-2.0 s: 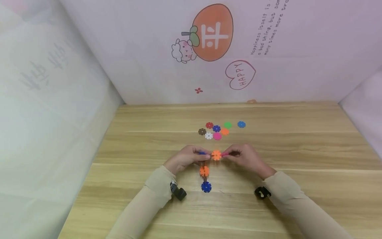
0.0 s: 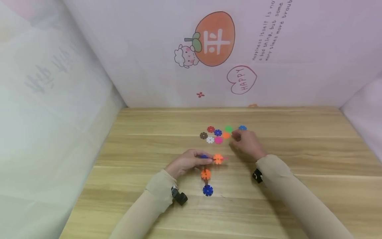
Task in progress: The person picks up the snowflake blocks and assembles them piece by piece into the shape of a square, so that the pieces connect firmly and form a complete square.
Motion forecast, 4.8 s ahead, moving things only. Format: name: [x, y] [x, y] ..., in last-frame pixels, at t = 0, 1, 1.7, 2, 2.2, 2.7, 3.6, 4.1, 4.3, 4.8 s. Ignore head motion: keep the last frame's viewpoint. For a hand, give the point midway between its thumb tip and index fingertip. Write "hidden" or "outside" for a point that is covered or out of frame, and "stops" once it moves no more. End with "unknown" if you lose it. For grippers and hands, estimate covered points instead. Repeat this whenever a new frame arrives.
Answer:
orange snowflake block: [226, 135] [236, 145] [235, 159] [234, 161] [233, 161] [234, 161] [233, 162] [231, 161] [231, 160] [227, 160]
right hand: [235, 138] [236, 146] [238, 156] [236, 158] [236, 158] [236, 158] [235, 160] [233, 159] [233, 157] [230, 157]

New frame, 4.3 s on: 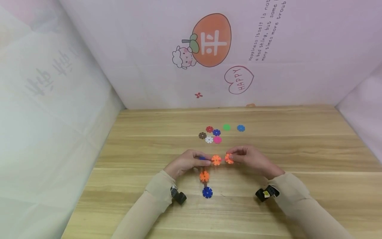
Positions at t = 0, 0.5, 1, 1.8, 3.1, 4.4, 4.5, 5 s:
chain of blue, brown and orange snowflake blocks: [216, 160] [213, 163] [209, 168] [200, 173] [199, 173] [201, 175] stops
pink snowflake block: [223, 160] [219, 161] [213, 163] [202, 165] [200, 166] [201, 168] stops
orange snowflake block: [229, 159] [225, 159] [218, 158] [203, 159] [201, 158] [202, 160] stops
pink snowflake block: [217, 140] [217, 140] [217, 140] [217, 140] [224, 147] [210, 159] stops
left hand: [215, 162] [211, 159] [211, 161] [206, 159] [204, 158] [205, 160] stops
right hand: [232, 156] [229, 156] [219, 155] [222, 143] [225, 149] [213, 163] stops

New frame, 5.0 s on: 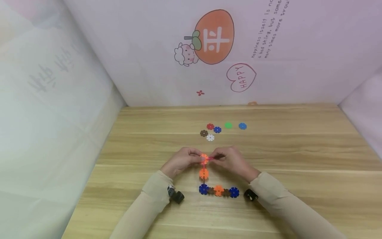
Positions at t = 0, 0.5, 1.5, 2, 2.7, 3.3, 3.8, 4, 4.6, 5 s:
white snowflake block: [210, 137] [210, 137] [210, 137] [211, 139] [223, 152] [218, 154] stops
right hand: [214, 162] [225, 152] [217, 139] [215, 139] [226, 151] [222, 153] stops

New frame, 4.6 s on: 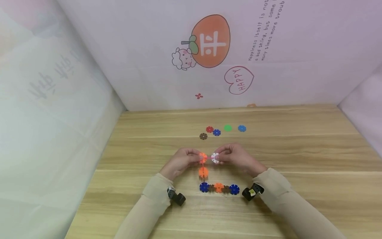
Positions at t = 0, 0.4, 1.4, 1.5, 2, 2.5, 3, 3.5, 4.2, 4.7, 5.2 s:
light blue snowflake block: [242, 128] [242, 128] [242, 128] [242, 128] [242, 128] [242, 128] [241, 129] [242, 130] [239, 138] [230, 148] [226, 154]
right hand: [220, 157] [220, 155] [244, 139] [245, 138] [248, 133] [247, 127] [245, 127] [245, 129] [242, 137] [233, 148] [228, 155]

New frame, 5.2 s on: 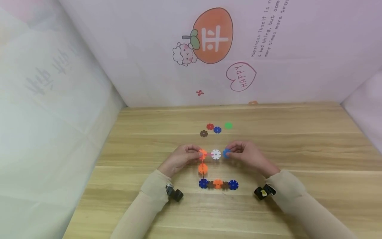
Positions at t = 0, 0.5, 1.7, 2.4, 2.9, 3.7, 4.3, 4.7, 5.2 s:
chain of blue, brown and orange snowflake blocks: [203, 169] [203, 169] [203, 171] [201, 170] [200, 169] [200, 165] [202, 161] stops
pink snowflake block: [203, 162] [203, 162] [203, 164] [201, 163] [200, 162] [200, 158] [201, 154] stops
orange snowflake block: [203, 154] [203, 154] [203, 156] [201, 155] [200, 154] [200, 151] [200, 148] stops
pink snowflake block: [209, 154] [210, 154] [209, 156] [208, 155] [206, 154] [206, 151] [207, 148] stops
white snowflake block: [216, 154] [216, 154] [216, 156] [214, 155] [212, 154] [212, 150] [213, 147] stops
light blue snowflake block: [227, 153] [225, 155] [224, 155] [222, 156] [219, 154] [219, 150] [220, 147] stops
green snowflake block: [229, 125] [229, 125] [229, 125] [229, 125] [229, 125] [229, 127] [229, 127] [231, 132] [230, 145]
left hand: [206, 154] [206, 155] [206, 156] [204, 155] [203, 155] [203, 151] [204, 148] stops
right hand: [229, 154] [229, 157] [225, 158] [228, 156] [235, 142] [234, 127] [233, 126] [234, 133] [233, 143]

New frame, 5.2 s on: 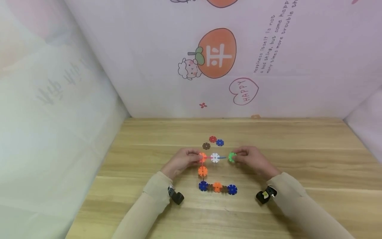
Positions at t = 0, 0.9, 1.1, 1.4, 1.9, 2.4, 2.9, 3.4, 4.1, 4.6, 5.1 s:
chain of blue, brown and orange snowflake blocks: [203, 172] [203, 172] [203, 172] [203, 172] [203, 172] [203, 172] [203, 173] [202, 173] [197, 175] [197, 186] [202, 200]
pink snowflake block: [203, 165] [203, 165] [203, 165] [203, 165] [203, 165] [203, 165] [202, 166] [200, 166] [195, 169] [192, 180] [196, 195]
orange snowflake block: [203, 157] [203, 158] [203, 158] [203, 158] [203, 158] [204, 158] [203, 159] [200, 159] [194, 161] [188, 175] [190, 191]
pink snowflake block: [209, 158] [210, 158] [210, 158] [210, 158] [210, 158] [210, 159] [208, 160] [206, 159] [200, 161] [193, 170] [194, 184]
white snowflake block: [215, 158] [216, 158] [216, 158] [216, 158] [216, 159] [216, 160] [215, 160] [213, 159] [206, 159] [198, 167] [197, 179]
light blue snowflake block: [221, 158] [223, 159] [223, 158] [223, 158] [222, 160] [222, 161] [222, 160] [220, 159] [212, 158] [202, 163] [200, 173]
green snowflake block: [232, 157] [231, 160] [231, 159] [231, 159] [231, 160] [229, 162] [228, 160] [226, 158] [218, 157] [207, 161] [204, 170]
dark blue snowflake block: [220, 143] [220, 143] [220, 143] [220, 143] [220, 143] [220, 143] [220, 143] [220, 143] [219, 141] [221, 144] [228, 147]
left hand: [206, 157] [207, 157] [207, 158] [207, 158] [207, 158] [207, 159] [205, 159] [203, 159] [197, 162] [191, 175] [192, 190]
right hand: [236, 155] [234, 159] [234, 159] [234, 158] [234, 160] [232, 161] [233, 154] [234, 148] [222, 141] [224, 143] [229, 146]

